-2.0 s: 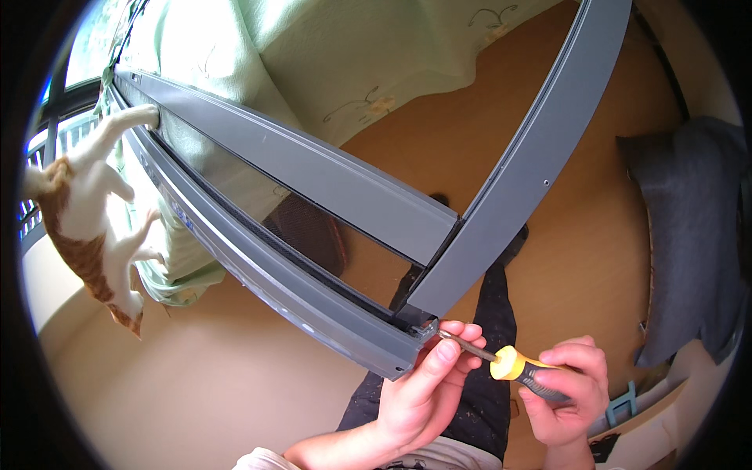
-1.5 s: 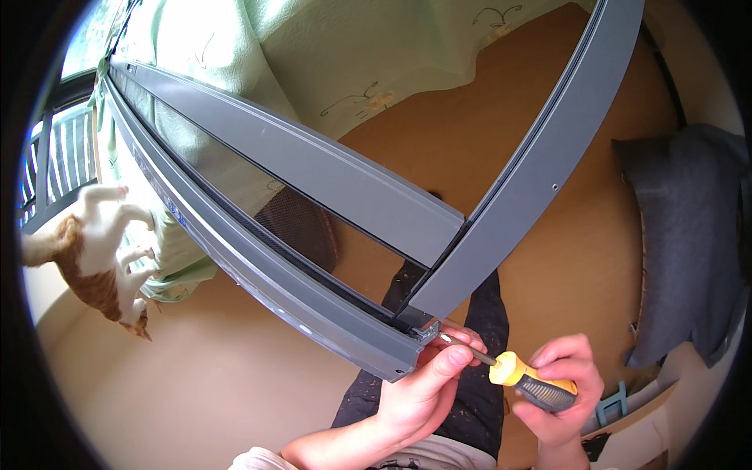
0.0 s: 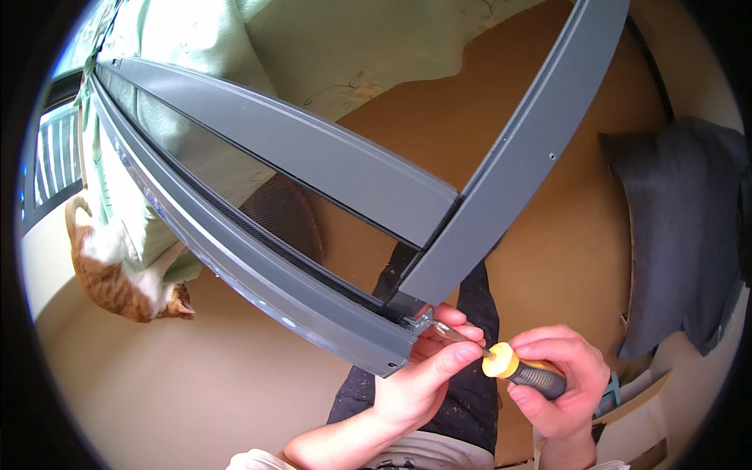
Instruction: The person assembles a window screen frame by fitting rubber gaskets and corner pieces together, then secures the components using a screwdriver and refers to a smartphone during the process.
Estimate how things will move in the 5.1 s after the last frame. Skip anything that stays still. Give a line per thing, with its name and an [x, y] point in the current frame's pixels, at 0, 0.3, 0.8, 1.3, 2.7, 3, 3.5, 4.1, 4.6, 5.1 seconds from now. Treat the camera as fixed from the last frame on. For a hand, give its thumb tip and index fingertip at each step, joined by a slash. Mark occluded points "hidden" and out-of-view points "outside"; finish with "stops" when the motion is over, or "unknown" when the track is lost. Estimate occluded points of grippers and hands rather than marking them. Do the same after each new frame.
yellow and black screwdriver: [503, 362] [510, 357] [498, 358] [536, 375] [408, 277] [413, 269] [407, 278] [469, 297] [520, 314] [519, 296]
gray window screen frame: [335, 167] [329, 168] [322, 171] [318, 168] [336, 145] [348, 150] [341, 164] [335, 195] [315, 188] [307, 189]
left hand: [465, 359]/[447, 312] [457, 360]/[439, 309] [411, 337]/[421, 298] [420, 330]/[444, 321] [445, 367]/[430, 348] [439, 366]/[420, 347] [431, 367]/[413, 336] [384, 382]/[389, 317] [340, 369]/[376, 335] [356, 370]/[381, 336]
right hand: [512, 391]/[527, 345] [512, 387]/[524, 344] [499, 381]/[513, 347] [525, 388]/[537, 347] [469, 290]/[485, 258] [470, 293]/[486, 255] [452, 305]/[475, 266] [428, 313]/[440, 279] [441, 260]/[456, 243] [434, 265]/[446, 258]

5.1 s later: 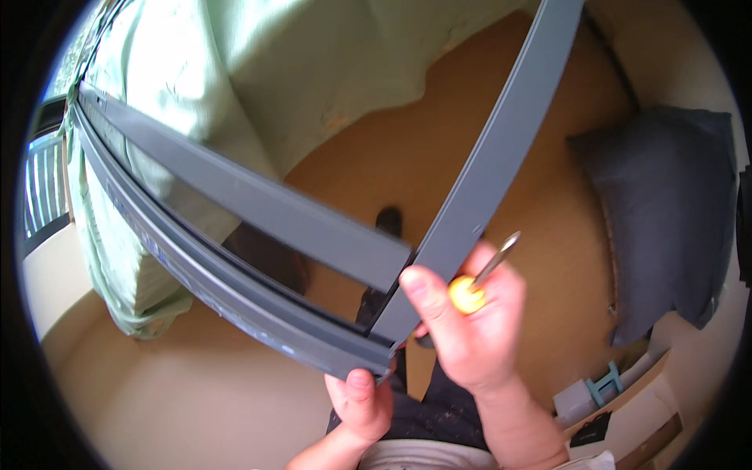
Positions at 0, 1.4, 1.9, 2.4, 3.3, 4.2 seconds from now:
gray window screen frame: [294, 219] hidden hidden hidden [81, 135] [66, 132]
left hand: [353, 378]/[373, 348] outside outside unknown

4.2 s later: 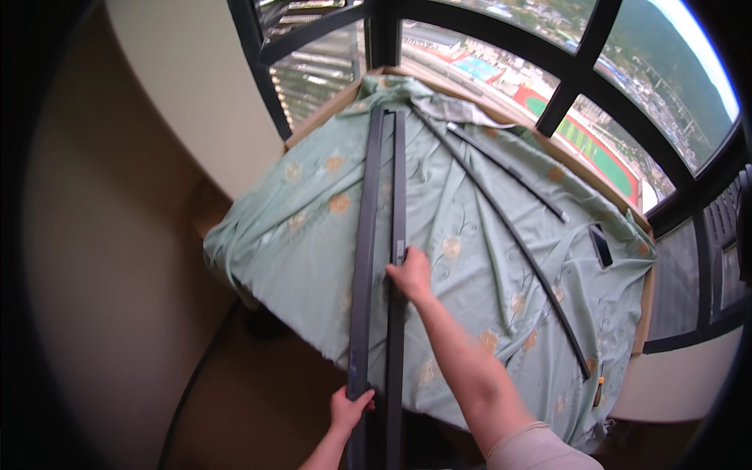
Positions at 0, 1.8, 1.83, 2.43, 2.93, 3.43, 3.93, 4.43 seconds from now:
gray window screen frame: [396, 300] [391, 325] [395, 315] [425, 328] [409, 322] [407, 325] [409, 316] [406, 294]
black smartphone: [600, 246] [600, 246] [600, 246] [597, 240] [595, 251] [396, 254] [389, 256] [388, 250]
left hand: [371, 392]/[365, 393] outside/[350, 469] outside [409, 364]/[395, 345] [413, 291]/[394, 267] [413, 294]/[400, 269] [388, 293]/[383, 264] [371, 270]/[354, 261]
right hand: [391, 265]/[407, 257] [571, 315]/[575, 308] [586, 299]/[594, 291] [590, 254]/[605, 244] [583, 263]/[575, 255] [425, 244]/[401, 228] [415, 255]/[407, 221] [404, 267]/[425, 236]

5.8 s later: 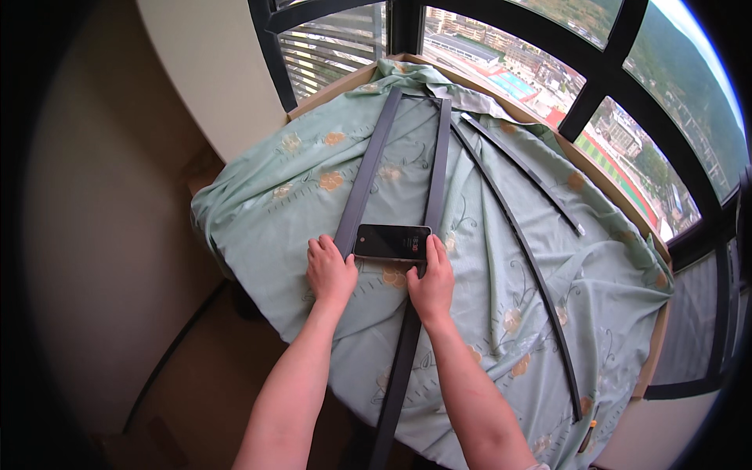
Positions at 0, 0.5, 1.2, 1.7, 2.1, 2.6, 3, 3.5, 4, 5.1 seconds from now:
gray window screen frame: [415, 311] [428, 316] [420, 365] [433, 397] [410, 414] [431, 426] [439, 429] [440, 433] [435, 434] [429, 437]
left hand: [348, 256]/[330, 243] [351, 256]/[332, 242] [231, 425]/[232, 420] outside outside outside outside outside outside outside/[284, 468]
right hand: [419, 268]/[435, 235] [433, 275]/[432, 246] outside outside outside outside outside outside outside outside

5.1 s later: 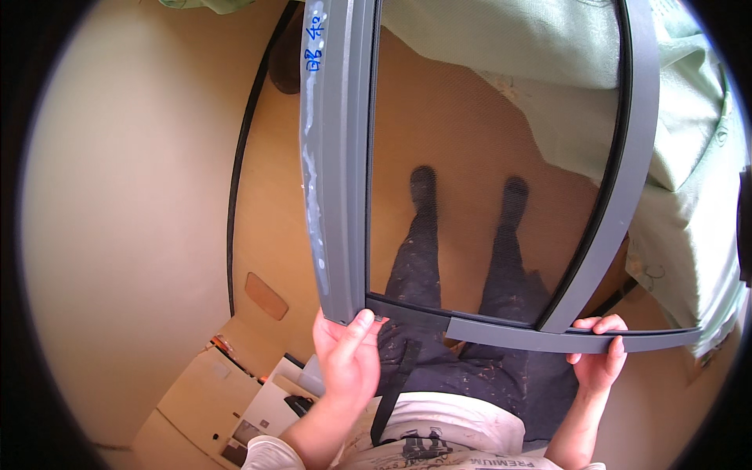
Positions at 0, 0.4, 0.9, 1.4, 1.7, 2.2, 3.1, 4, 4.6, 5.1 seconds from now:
gray window screen frame: [632, 170] [638, 162] [662, 148] [669, 180] [669, 187] [650, 202] [627, 196] [612, 177] [619, 176] [648, 203]
left hand: [368, 314]/[352, 289] [375, 310]/[365, 274] [377, 299]/[368, 277] [412, 316]/[402, 287] [441, 329]/[419, 261] [447, 319]/[410, 237] [451, 310]/[434, 266] [434, 318]/[417, 289] [435, 313]/[429, 289] [435, 313]/[423, 261]
right hand: [620, 340]/[598, 329] [611, 347]/[591, 326] [609, 349]/[587, 322] [519, 345]/[512, 314] [482, 327]/[483, 309] [493, 323]/[496, 303] [506, 321]/[502, 308] [506, 330]/[507, 307] [481, 328]/[490, 305] [467, 340]/[473, 290]

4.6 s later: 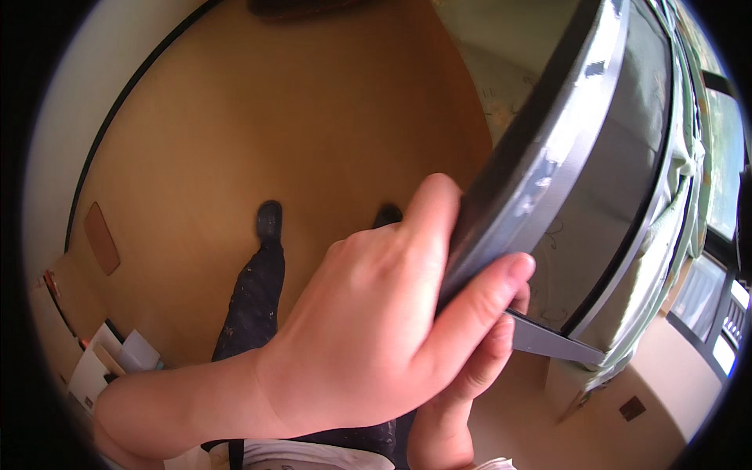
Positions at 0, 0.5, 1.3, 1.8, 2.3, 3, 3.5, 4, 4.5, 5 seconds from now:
yellow and black screwdriver: hidden hidden hidden [654, 317] [657, 314] [641, 350] [613, 411] hidden hidden hidden
gray window screen frame: [640, 188] [630, 224] [579, 181] [555, 34] [633, 41] [660, 97] stops
small screw: hidden hidden hidden [669, 243] [669, 243] [660, 232] [684, 288] hidden hidden hidden
left hand: [505, 274]/[461, 246] [471, 285]/[441, 206] [358, 281]/[361, 155] [296, 316]/[299, 189] [624, 324]/[652, 302] [658, 227]/[658, 226] [686, 284]/[681, 279] unknown
right hand: [506, 316]/[489, 294] [468, 340]/[461, 275] [555, 334]/[542, 318] [560, 399]/[560, 394] [642, 331]/[649, 329] [635, 360]/[639, 351] [591, 434]/[605, 415] unknown

